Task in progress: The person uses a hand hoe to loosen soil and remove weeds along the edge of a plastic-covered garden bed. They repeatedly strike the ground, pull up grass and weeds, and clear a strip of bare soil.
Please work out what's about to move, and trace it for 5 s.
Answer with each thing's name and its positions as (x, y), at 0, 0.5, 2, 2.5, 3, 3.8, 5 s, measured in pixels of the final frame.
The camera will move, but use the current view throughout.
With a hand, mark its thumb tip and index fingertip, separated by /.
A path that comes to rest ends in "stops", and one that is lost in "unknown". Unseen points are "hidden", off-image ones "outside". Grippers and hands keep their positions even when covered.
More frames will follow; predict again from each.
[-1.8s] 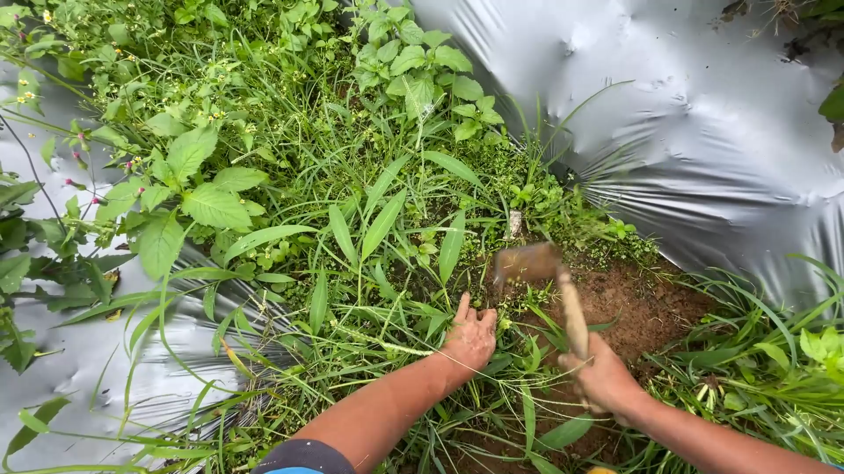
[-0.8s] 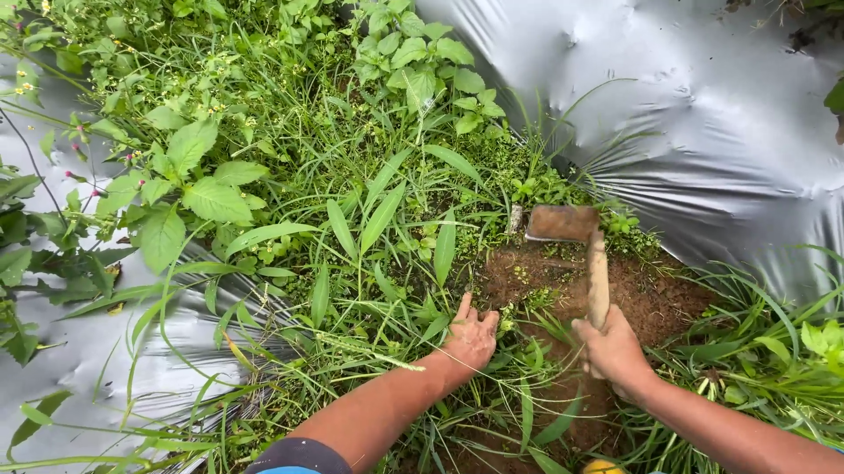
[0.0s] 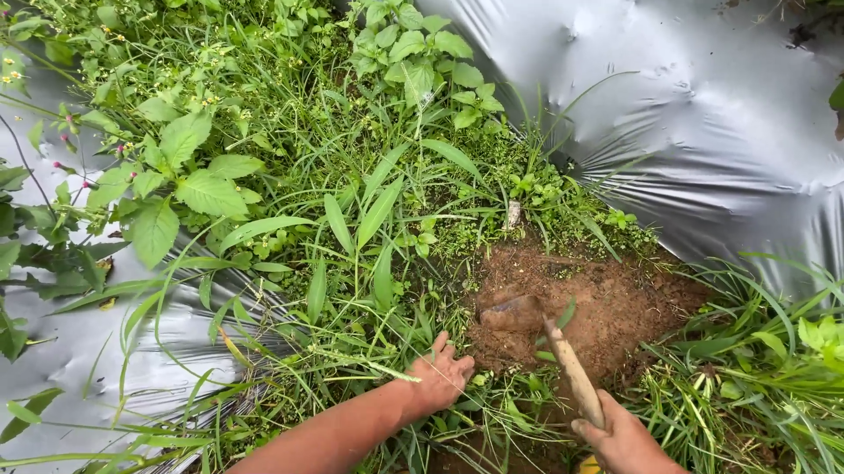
hand hoe with wooden handle: (564, 353) (579, 338) (540, 266) (509, 311) (509, 308) (523, 294) (528, 269)
bunch of grass and leafy weeds: (485, 398) (482, 392) (472, 392) (468, 396) (469, 399) (476, 402) (480, 406)
left hand: (452, 378)/(479, 368) (463, 371)/(472, 355) (443, 367)/(428, 363) (445, 367)/(434, 368) (445, 373)/(443, 378) (457, 386)/(469, 368) (457, 404)/(469, 386)
right hand: (575, 421)/(579, 397) (580, 399)/(584, 388) (530, 334)/(538, 322) (524, 362)/(532, 334) (525, 368)/(530, 349) (527, 353)/(535, 337) (526, 338)/(538, 329)

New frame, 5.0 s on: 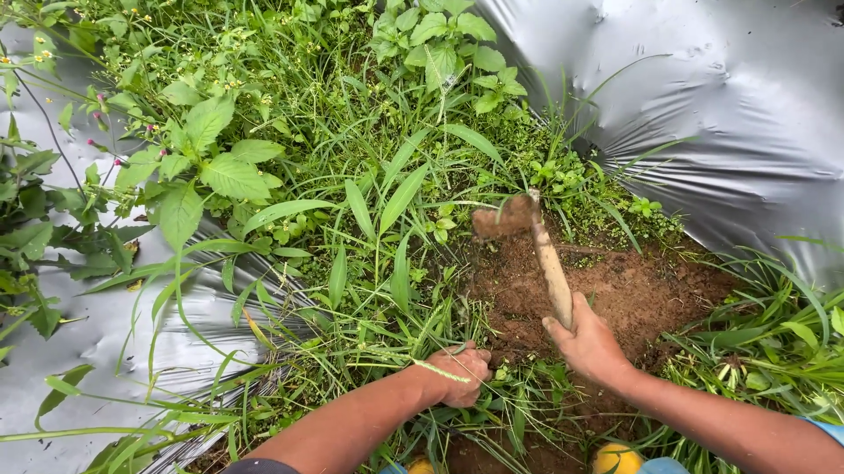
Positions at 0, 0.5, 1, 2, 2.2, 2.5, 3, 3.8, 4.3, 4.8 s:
hand hoe with wooden handle: (549, 258) (534, 287) (560, 363) (538, 309) (548, 330) (587, 399) (613, 276) (549, 294) (543, 343) (552, 301)
bunch of grass and leafy weeds: (498, 395) (496, 395) (502, 404) (507, 406) (509, 407) (518, 424) (522, 427) (514, 428) (519, 430) (510, 433)
left hand: (474, 393)/(486, 376) (471, 387)/(483, 375) (464, 404)/(493, 383) (476, 402)/(488, 392) (481, 389)/(501, 370) (478, 410)/(526, 374) (494, 428)/(522, 396) (489, 429)/(521, 392) (512, 434)/(524, 385) (501, 416)/(507, 379)
right hand: (546, 328)/(558, 318) (546, 345)/(553, 330) (584, 429)/(590, 397) (560, 368)/(563, 339) (579, 398)/(584, 361) (624, 464)/(628, 437) (614, 349)/(620, 341) (564, 362)/(567, 350) (580, 407)/(579, 363) (572, 372)/(571, 353)

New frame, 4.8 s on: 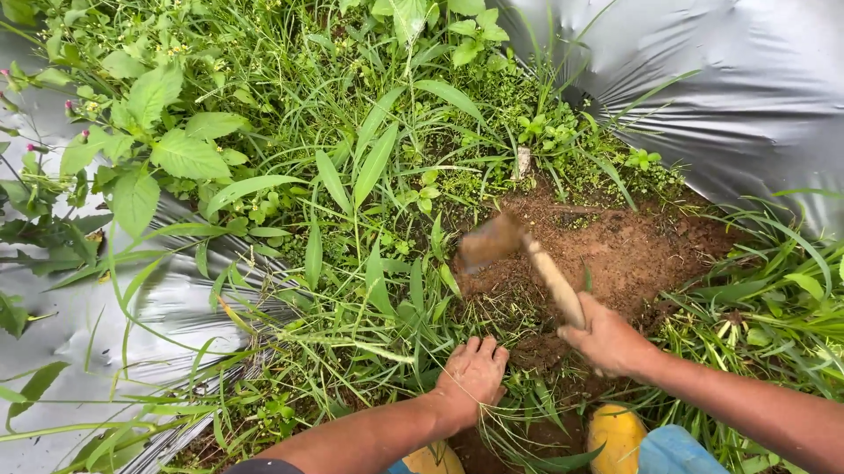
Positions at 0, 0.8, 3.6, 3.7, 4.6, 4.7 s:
hand hoe with wooden handle: (546, 266) (601, 374) (598, 289) (584, 310) (565, 349) (569, 349)
left hand: (497, 384)/(503, 347) (492, 379)/(519, 355) (515, 422)/(528, 397) (492, 409)/(510, 387) (492, 402)/(517, 391) (493, 400)/(519, 390)
right hand: (567, 338)/(567, 319) (643, 437)/(641, 402) (619, 371)/(626, 362) (616, 384)/(619, 369) (627, 405)/(610, 364) (627, 407)/(616, 362)

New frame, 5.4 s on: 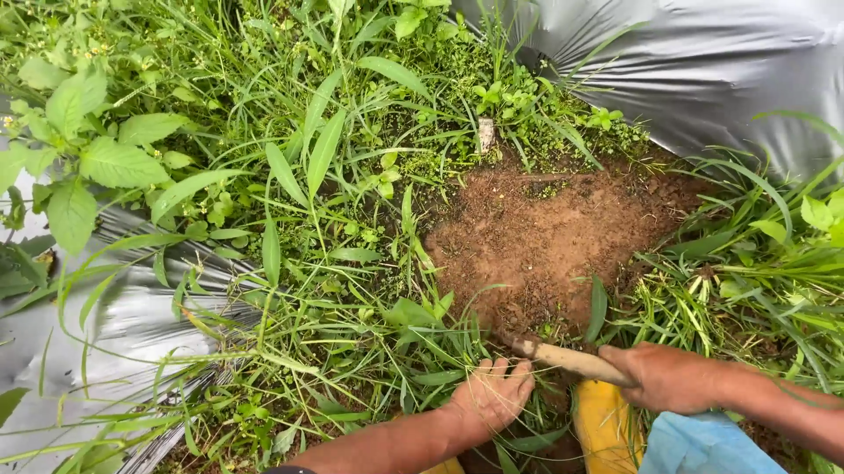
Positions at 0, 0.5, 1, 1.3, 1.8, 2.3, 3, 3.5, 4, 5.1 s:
hand hoe with wooden handle: (549, 354) (612, 271) (617, 255) (655, 221) (711, 179) (672, 173) (645, 166) (666, 170) (654, 192) (620, 158)
bunch of grass and leafy weeds: (480, 369) (497, 275) (488, 243) (508, 208) (512, 266) stops
left hand: (502, 391)/(521, 368) (501, 303)/(533, 281) (504, 284)/(504, 268) (510, 226)/(506, 205) (586, 160)/(591, 134) (568, 183)/(576, 158) (572, 201)/(577, 166) (558, 210)/(568, 177) (541, 215)/(543, 195) (515, 212)/(511, 193)
right hand: (626, 401)/(616, 385) (672, 333)/(658, 298) (647, 325)/(652, 303) (660, 287)/(677, 277) (686, 244)/(698, 242) (669, 225)/(683, 219) (659, 223)/(677, 207) (667, 229)/(683, 222) (667, 253)/(675, 241) (625, 217)/(640, 196)

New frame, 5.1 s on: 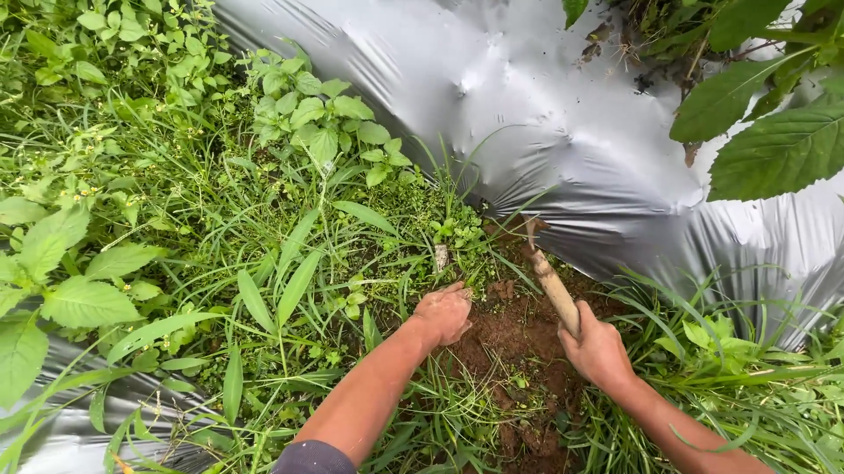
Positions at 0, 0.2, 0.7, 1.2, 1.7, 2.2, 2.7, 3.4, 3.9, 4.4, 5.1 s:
hand hoe with wooden handle: (550, 282) (547, 293) (538, 286) (531, 279) (550, 292) (554, 319) (528, 288) (523, 303) (525, 343) (546, 285) (535, 283)
left hand: (467, 325)/(462, 306) (468, 328)/(464, 304) (464, 328)/(461, 302) (463, 330)/(463, 303) (457, 330)/(459, 302) (455, 335)/(455, 311) (453, 335)/(439, 332) (455, 339)/(441, 338) (464, 364)/(477, 329) (458, 371)/(462, 340) (454, 369)/(461, 342)
right hand: (561, 333)/(570, 314) (556, 344)/(570, 319) (548, 335)/(562, 310) (537, 332)/(551, 308) (553, 344)/(561, 329) (550, 371)/(557, 352) (523, 339)/(535, 328) (520, 359)/(522, 347) (531, 398)/(534, 374) (556, 336)/(564, 326) (548, 335)/(556, 323)

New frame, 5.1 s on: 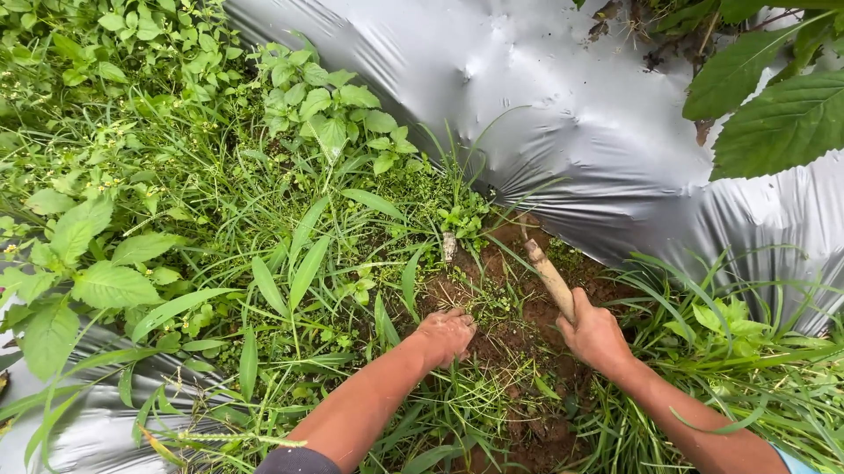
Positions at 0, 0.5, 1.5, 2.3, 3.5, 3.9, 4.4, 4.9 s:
hand hoe with wooden handle: (546, 270) (579, 305) (567, 299) (539, 348) (624, 333) (638, 308) (590, 333) (604, 319)
bunch of grass and leafy weeds: (475, 387) (475, 387) (475, 387) (474, 389) (550, 319) (559, 308) (563, 310) (552, 287)
left hand: (466, 356)/(474, 330) (469, 342)/(478, 319) (477, 333)/(492, 305) (488, 362)/(475, 320) (545, 306)/(567, 287) (569, 324)/(571, 270) (515, 426)/(534, 407) (403, 430)/(409, 391)
right hand: (560, 322)/(568, 310) (574, 362)/(582, 350) (548, 347)/(559, 330) (543, 405)/(543, 395) (650, 402)/(661, 395) (660, 376)/(678, 374) (616, 402)/(625, 391) (638, 380)/(646, 378)

